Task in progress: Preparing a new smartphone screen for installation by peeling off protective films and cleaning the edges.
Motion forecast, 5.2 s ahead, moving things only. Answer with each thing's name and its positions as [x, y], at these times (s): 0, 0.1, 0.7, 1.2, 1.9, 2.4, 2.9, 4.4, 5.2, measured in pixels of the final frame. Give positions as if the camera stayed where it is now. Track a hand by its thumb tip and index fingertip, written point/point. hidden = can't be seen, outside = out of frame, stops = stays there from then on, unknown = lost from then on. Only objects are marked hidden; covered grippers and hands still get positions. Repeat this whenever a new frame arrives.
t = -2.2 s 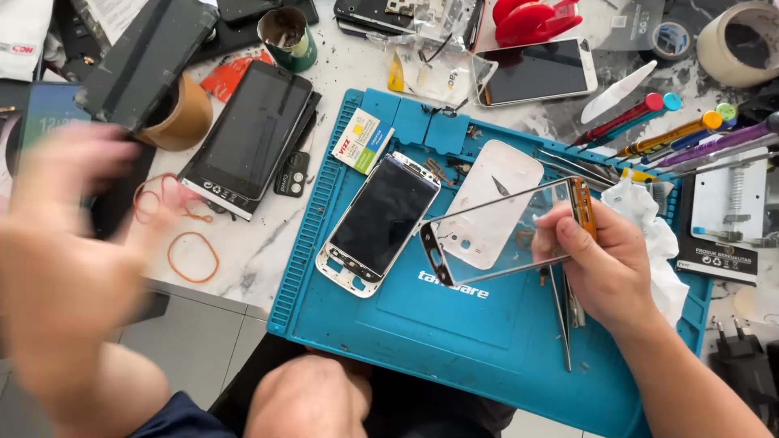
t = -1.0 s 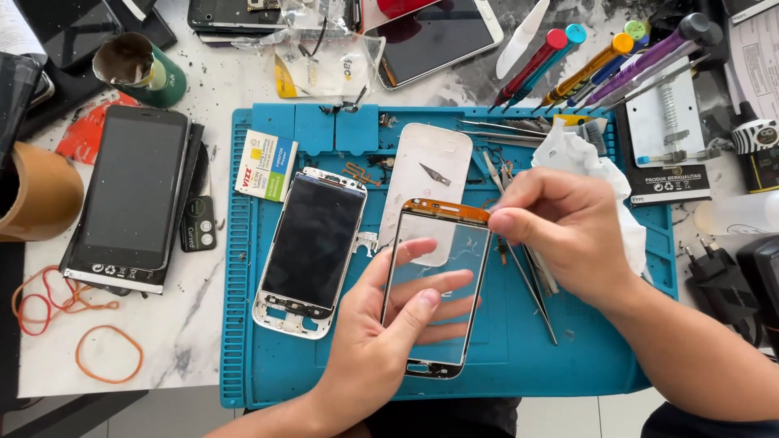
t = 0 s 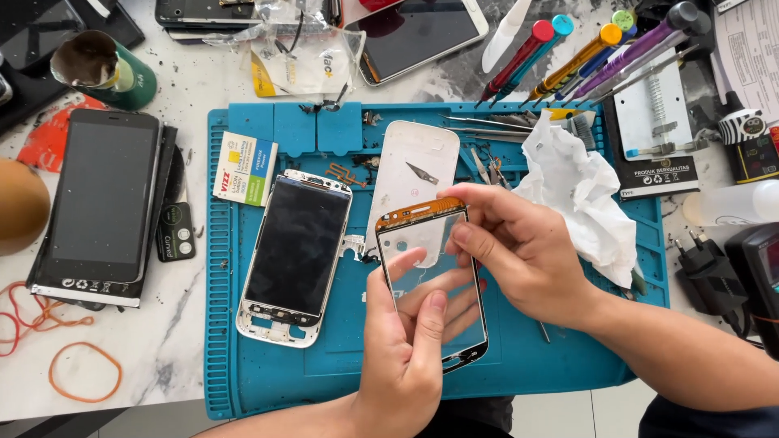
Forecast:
clear phone screen glass with orange strip: [431, 286] [439, 289] [430, 300] [425, 282] [439, 273] [436, 277] [444, 276] [437, 289] [441, 288]
left hand: [439, 297]/[429, 259] [447, 302]/[437, 264] [427, 303]/[429, 274] [413, 279]/[428, 264] [417, 277]/[422, 257] [411, 263]/[426, 273] [427, 268]/[411, 293] [405, 275]/[410, 294] [424, 282]/[413, 299]
right hand: [459, 230]/[442, 195] [470, 220]/[451, 205] [484, 199]/[498, 197] [463, 251]/[440, 200] [435, 269]/[443, 205] [455, 229]/[444, 207] [451, 245]/[440, 211] [438, 268]/[431, 221] [442, 268]/[436, 223]

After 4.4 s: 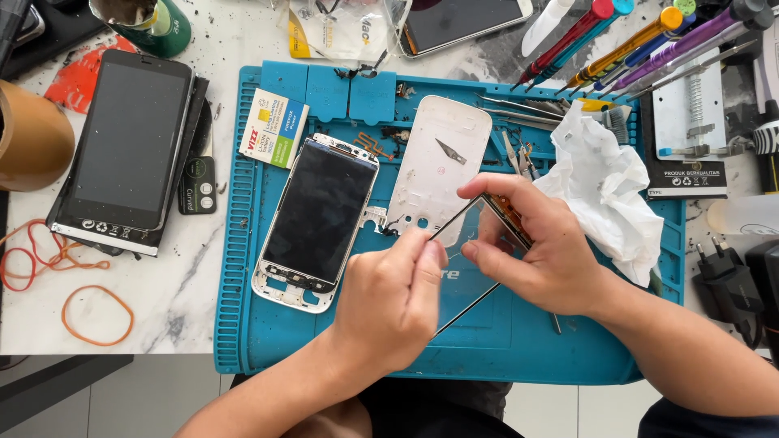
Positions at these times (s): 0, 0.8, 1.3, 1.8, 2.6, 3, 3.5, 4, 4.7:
clear phone screen glass with orange strip: [463, 265] [466, 264] [469, 267] [459, 259] [464, 263] [458, 260] [470, 269] [459, 260] [463, 282]
left hand: [433, 248]/[433, 268] [451, 257]/[436, 273] [452, 281]/[438, 277] [443, 244]/[426, 265] [453, 256]/[428, 274] [434, 246]/[433, 263] [449, 272]/[453, 273] [441, 252]/[440, 264] [438, 288]/[448, 285]
right hand: [464, 245]/[463, 197] [468, 245]/[468, 200] [462, 257]/[468, 209] [471, 235]/[455, 185] [468, 240]/[462, 195] [474, 235]/[450, 167] [458, 241]/[465, 200] [453, 261]/[451, 186] [461, 279]/[452, 213]

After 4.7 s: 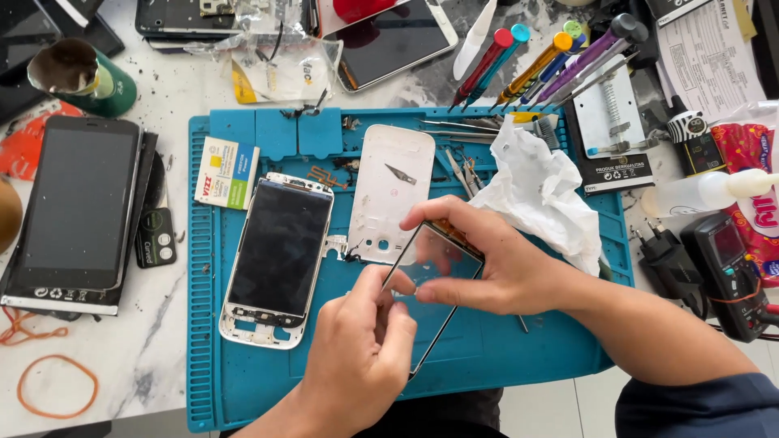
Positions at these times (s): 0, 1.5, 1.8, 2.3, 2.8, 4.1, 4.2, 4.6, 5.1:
clear phone screen glass with orange strip: [422, 296] [420, 281] [398, 262] [376, 250] [392, 257] [353, 237] [353, 235] [381, 249] [377, 244]
left hand: [402, 305]/[411, 300] [404, 309]/[407, 258] [382, 301]/[373, 242] [367, 295]/[344, 238] [391, 302]/[367, 247] [349, 288]/[318, 238] [349, 283]/[320, 237] [379, 292]/[357, 243] [375, 290]/[351, 240]
right hand: [418, 293]/[402, 232] [422, 235]/[416, 234] [427, 365]/[365, 288] [446, 240]/[457, 102] [409, 359]/[366, 262] [439, 235]/[455, 112] [425, 325]/[425, 170] [424, 368]/[365, 275] [430, 326]/[428, 160]

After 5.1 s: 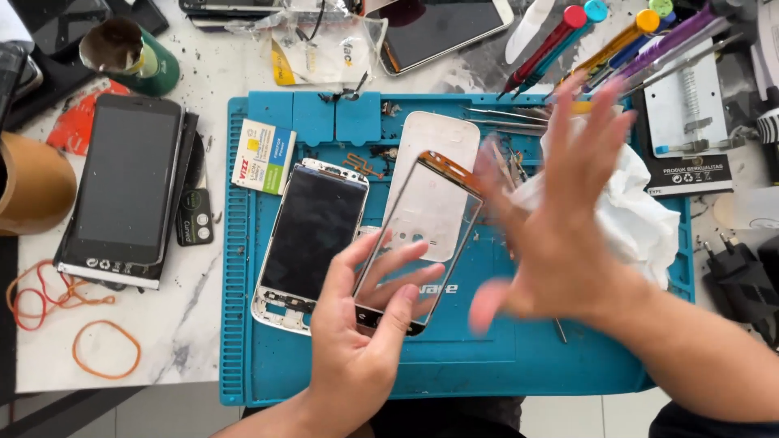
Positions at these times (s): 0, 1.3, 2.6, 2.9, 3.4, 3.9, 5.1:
clear phone screen glass with orange strip: [419, 243] [386, 226] [429, 206] [407, 192] [392, 194] [388, 196] [444, 218]
left hand: [414, 292]/[391, 237] [369, 280]/[348, 230] [409, 275]/[409, 229] [437, 287]/[430, 239] [411, 279]/[418, 253] [405, 279]/[411, 247] [431, 279]/[452, 262]
right hand: [471, 335]/[483, 159] [454, 315]/[415, 212] [452, 312]/[453, 236] [484, 245]/[485, 221] [502, 206]/[515, 187] [554, 197]/[550, 206] [472, 261]/[453, 189]

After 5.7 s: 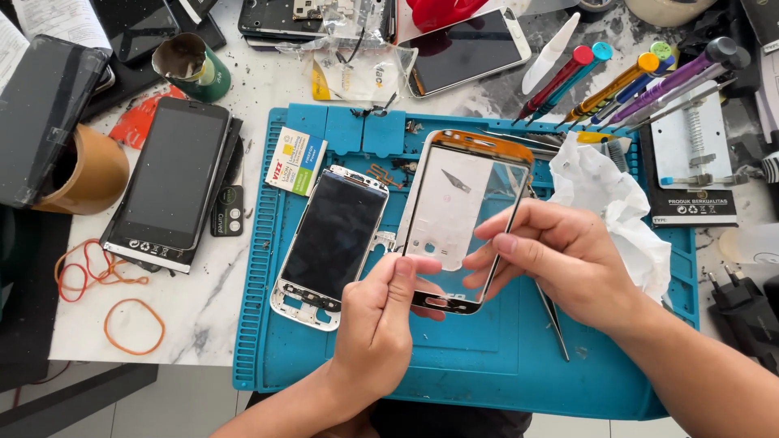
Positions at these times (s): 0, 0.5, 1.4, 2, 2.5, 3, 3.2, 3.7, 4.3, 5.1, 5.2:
clear phone screen glass with orange strip: [463, 221] [466, 238] [476, 244] [481, 242] [464, 232] [472, 226] [469, 231] [474, 234] [493, 259] [487, 254] [483, 256]
left hand: [406, 263]/[440, 269] [442, 278]/[411, 222] [346, 257]/[368, 292] [452, 262]/[441, 274] [331, 245]/[353, 271] [448, 235]/[443, 214] [421, 222]/[426, 222] [447, 233]/[436, 244] [463, 269]/[466, 300] [466, 272]/[477, 280] [484, 282]/[476, 255]
right hand: [502, 240]/[480, 240] [495, 264]/[484, 263] [503, 261]/[496, 265] [497, 263]/[491, 267] [493, 247]/[484, 249] [496, 254]/[483, 251] [487, 262]/[478, 256] [473, 259]/[488, 254] [477, 267]/[490, 233] [468, 242]/[490, 240] [488, 227]/[492, 248]

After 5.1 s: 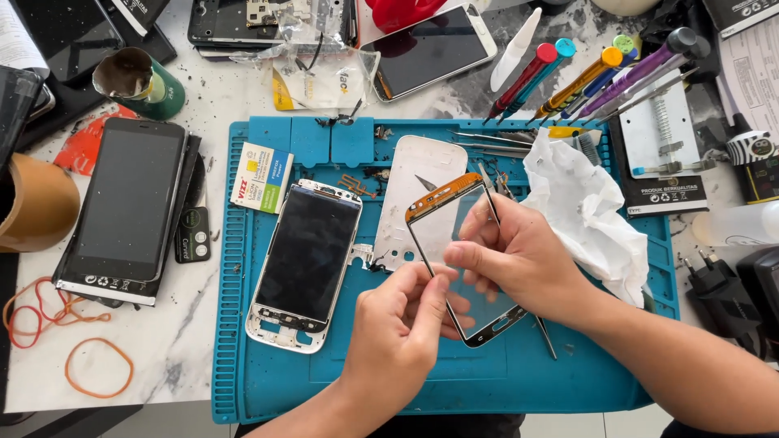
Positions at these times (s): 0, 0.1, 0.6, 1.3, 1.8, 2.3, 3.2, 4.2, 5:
clear phone screen glass with orange strip: [466, 260] [461, 265] [382, 269] [359, 306] [360, 305] [397, 307] [412, 289] [407, 289] [425, 320]
small pointed craft blade: [426, 184] [426, 184] [426, 184] [426, 184] [426, 184] [427, 175] [444, 236] [453, 234] [454, 238]
long metal tweezers: [547, 337] [547, 337] [547, 337] [563, 230] hidden hidden hidden hidden hidden
left hand: [446, 281]/[459, 288] [465, 292]/[455, 263] [397, 272]/[390, 213] [355, 305]/[378, 242] [347, 303]/[380, 240] [339, 246]/[423, 243] [357, 251]/[445, 248] [347, 253]/[445, 240] [443, 321]/[452, 256]
right hand: [446, 249]/[469, 245] [464, 234]/[471, 255] [534, 195]/[528, 173] [574, 261]/[574, 242] [450, 204]/[457, 198] [438, 181]/[446, 181] [466, 249]/[454, 235] [480, 236]/[467, 226] [473, 237]/[461, 238]

